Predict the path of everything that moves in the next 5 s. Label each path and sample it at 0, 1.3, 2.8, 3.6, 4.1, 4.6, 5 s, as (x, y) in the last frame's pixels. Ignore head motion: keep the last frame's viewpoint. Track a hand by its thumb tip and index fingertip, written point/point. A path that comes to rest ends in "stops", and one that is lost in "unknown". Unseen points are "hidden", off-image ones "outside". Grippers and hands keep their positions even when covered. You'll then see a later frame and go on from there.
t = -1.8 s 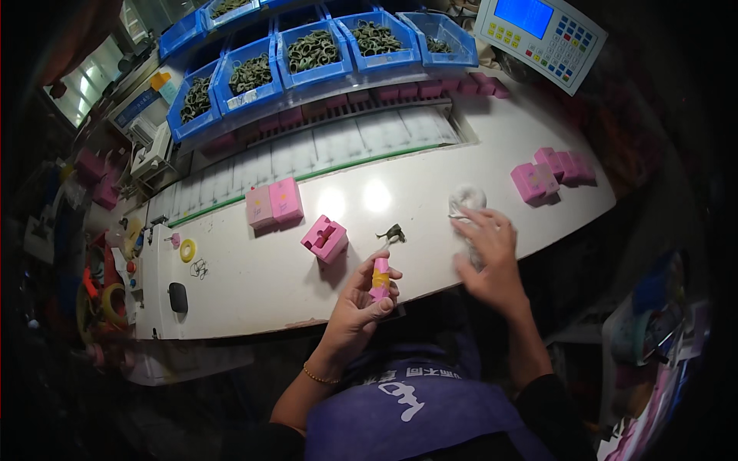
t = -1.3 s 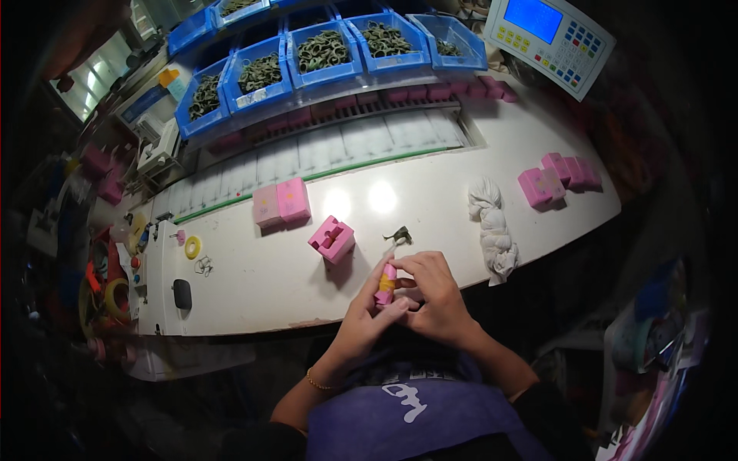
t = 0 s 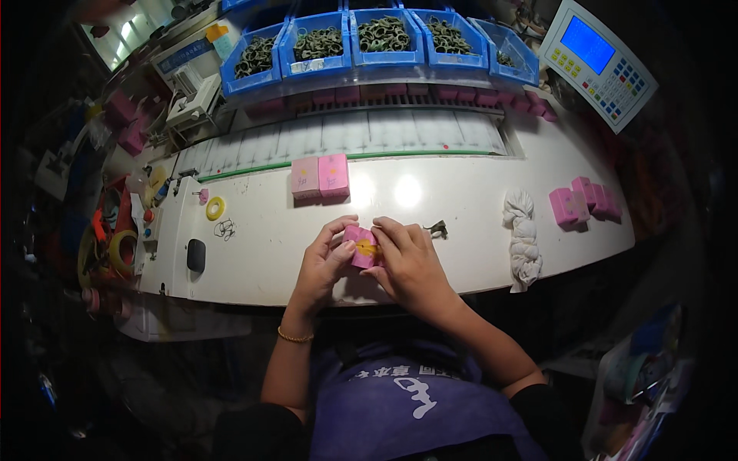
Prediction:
pink rubber mold block: (360, 248) (331, 252) (303, 240) (264, 117) stops
dark green wax ring: (438, 229) (435, 235) (441, 232) (445, 230) (432, 245) (431, 245) (442, 235)
left hand: (352, 241)/(355, 221) (345, 268)/(328, 245) (314, 253)/(290, 240) (362, 184)/(353, 167) (413, 249)/(417, 244) (415, 252)/(415, 242) (408, 257)/(406, 253)
right hand: (371, 275)/(378, 231) (427, 259)/(432, 229) (439, 238)/(441, 229) (439, 241)/(444, 238) (424, 257)/(433, 251) (426, 261)/(429, 248) (434, 253)/(436, 240)

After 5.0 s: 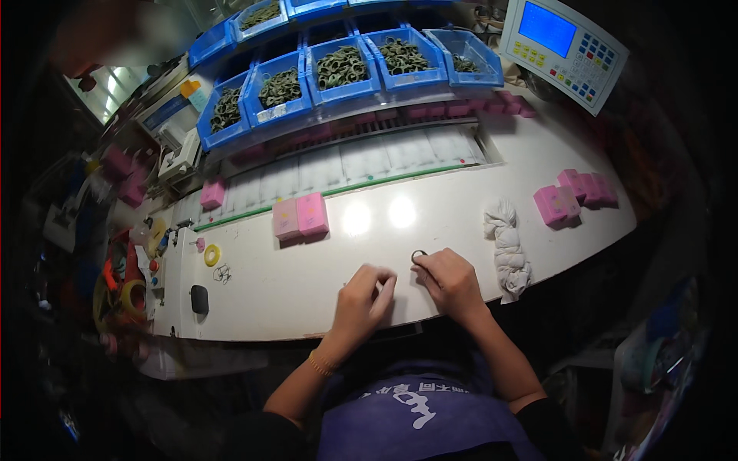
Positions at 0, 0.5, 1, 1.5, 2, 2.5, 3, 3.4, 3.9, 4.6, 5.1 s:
dark green wax ring: (420, 257) (431, 245) (416, 260) (418, 268) (421, 282) (417, 274) (446, 234) stops
pink rubber mold block: (311, 214) (311, 214) (311, 214) (313, 208) (361, 269) (372, 273) (377, 282) (379, 285) (385, 289) stops
white drawer of green scraps: hidden (322, 342) (325, 353) stops
left hand: (391, 282)/(389, 278) (361, 343)/(362, 342) (381, 358)/(376, 355) (328, 209)/(305, 192) (377, 276)/(358, 240) (384, 290)/(358, 250) (387, 300)/(371, 271) (390, 298)/(375, 273) (395, 304)/(381, 275) stops
right hand: (417, 274)/(417, 262) (440, 240)/(421, 244) (426, 270)/(417, 261) (429, 276)/(420, 268) (435, 290)/(423, 283) (427, 283)/(423, 276) (375, 301)/(381, 255) (380, 297)/(385, 263) (397, 303)/(386, 265) (397, 287)/(383, 270) (386, 270)/(382, 267)

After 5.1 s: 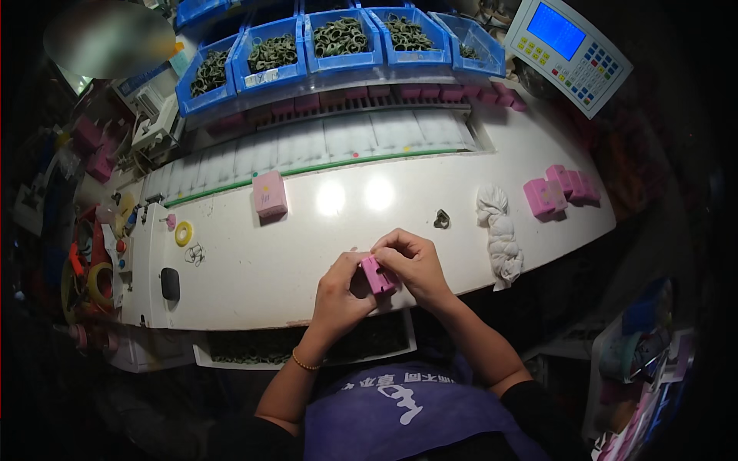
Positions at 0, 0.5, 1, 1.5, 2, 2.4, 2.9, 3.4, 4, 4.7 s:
pink rubber mold block: (376, 274) (383, 274) (381, 274) (386, 272) (382, 272) (376, 275) (377, 274) (385, 272) (352, 282) (363, 268)
dark green wax ring: hidden hidden hidden hidden hidden hidden (383, 274) (411, 260) (353, 214) (353, 214)
left hand: (389, 290)/(371, 263) (392, 291)/(378, 262) (397, 288)/(378, 260) (395, 287)/(377, 261) (393, 291)/(376, 257) (387, 290)/(374, 255) (369, 283)/(362, 256) (375, 281)/(368, 252) (351, 284)/(337, 278) (372, 300)/(358, 222)
right hand: (379, 252)/(373, 250) (405, 263)/(403, 250) (392, 282)/(387, 272) (390, 281)/(389, 251) (389, 290)/(372, 260) (383, 270)/(372, 221) (386, 292)/(373, 232) (396, 290)/(393, 250) (365, 255)/(379, 198) (374, 231)/(366, 202)

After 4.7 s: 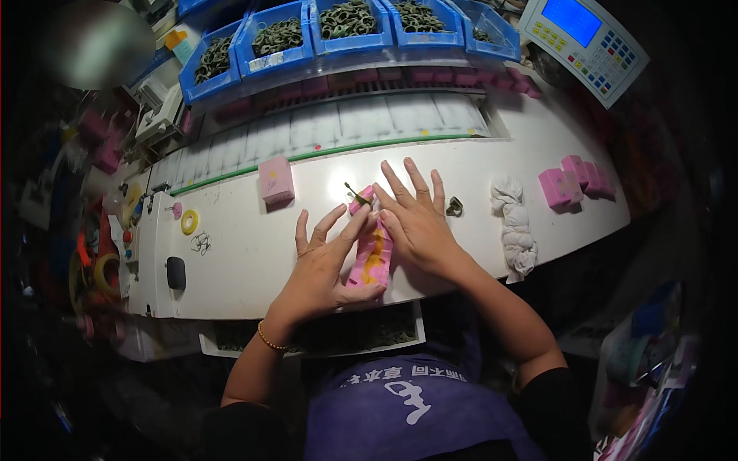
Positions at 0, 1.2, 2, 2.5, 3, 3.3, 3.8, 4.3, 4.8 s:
white knotted cloth pouch: (514, 227) (482, 254) (518, 237) stops
pink rubber mold block: (371, 256) (375, 255) (321, 240) (313, 241) stops
dark green wax ring: (361, 198) (361, 198) (374, 202) (396, 300) (385, 287) (389, 277) (401, 271) (421, 249) (446, 245)
pink and yellow core half: (368, 192) (368, 192) (389, 249) (404, 291) (402, 247) (416, 235) (416, 235) (416, 235) (408, 237)
pink and yellow core half: (355, 206) (355, 206) (369, 211) (390, 308) (386, 283) (390, 283) (397, 282) (417, 285) (391, 274)
left hand: (381, 289)/(367, 208) (378, 285)/(368, 216) (334, 263)/(329, 236) (394, 302)/(393, 320) (373, 283)/(391, 300) (375, 271)/(395, 282) (399, 279)/(394, 282) (416, 296)/(407, 287) (389, 284)/(383, 269)
right hand: (384, 217)/(376, 186) (480, 282)/(469, 227) (365, 225)/(372, 184) (410, 295)/(401, 277) (403, 245)/(397, 244) (390, 289)/(388, 255) (410, 278)/(403, 256) (419, 261)/(417, 237) (410, 247)/(412, 229)

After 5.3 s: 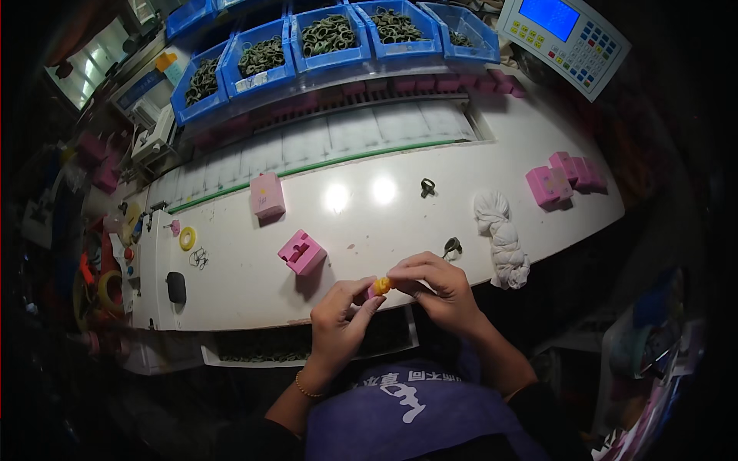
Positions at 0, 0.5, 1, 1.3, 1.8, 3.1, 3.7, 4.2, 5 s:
white knotted cloth pouch: (502, 237) (502, 237) (502, 237) (496, 229) (405, 309) (514, 217) stops
pink rubber mold block: (302, 252) (302, 252) (302, 252) (302, 252) (302, 252) (305, 253) (314, 276) (311, 280) (339, 325)
pink and yellow core half: (389, 281) (393, 286) (396, 306) (390, 295) hidden (402, 271) (316, 250) (324, 273) hidden
pink and yellow core half: (376, 289) (383, 298) (392, 320) (388, 309) hidden (399, 288) (317, 268) (325, 282) hidden
left hand: (380, 299)/(373, 278) (386, 306)/(379, 287) (401, 335)/(398, 287) (394, 320)/(390, 278) (400, 318)/(383, 275) (324, 266)/(302, 235) (321, 272)/(324, 261) (308, 268)/(321, 258) (336, 349)/(371, 309)
right hand: (404, 289)/(392, 275) (402, 285)/(398, 254) (403, 302)/(397, 252) (493, 234)/(501, 209) (417, 335)/(405, 308) (397, 302)/(400, 256) (316, 288)/(314, 237) (337, 296)/(333, 253) (359, 347)/(339, 309)

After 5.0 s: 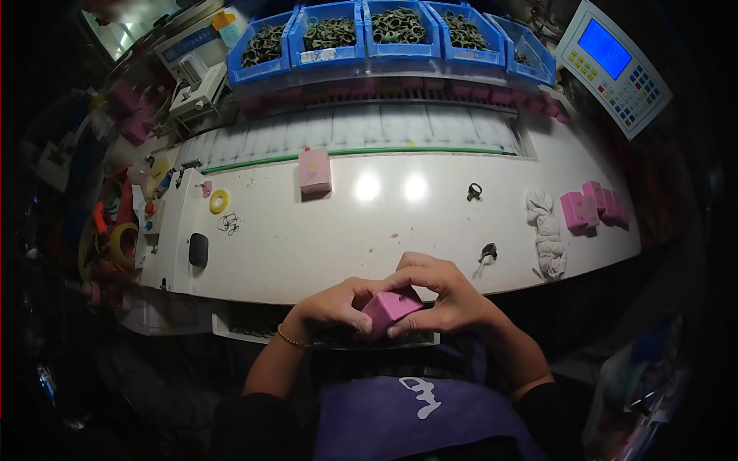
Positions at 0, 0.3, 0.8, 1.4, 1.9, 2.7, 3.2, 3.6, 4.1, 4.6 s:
pink rubber mold block: (391, 311) (346, 271) (266, 119) (226, 132) (226, 132) (226, 132) (226, 132) (226, 132) hidden hidden
dark green wax ring: (488, 251) (490, 254) (493, 258) (448, 272) (443, 289) (443, 284) (440, 279) (436, 288) (437, 284) (430, 288)
left hand: (370, 336)/(404, 302) (359, 293)/(347, 263) (283, 127)/(256, 128) (412, 263)/(416, 229) (425, 284)/(427, 282) (436, 296)/(441, 268) (424, 280)/(431, 262) (432, 292)/(436, 265) (437, 301)/(438, 264) (423, 295)/(427, 263)
right hand: (394, 337)/(380, 296) (448, 279)/(456, 237) (492, 261)/(492, 253) (460, 266)/(446, 274) (470, 272)/(439, 291) (461, 275)/(445, 290) (457, 276)/(442, 285) (448, 285)/(433, 289) (451, 290)/(431, 289) (443, 301)/(438, 292)

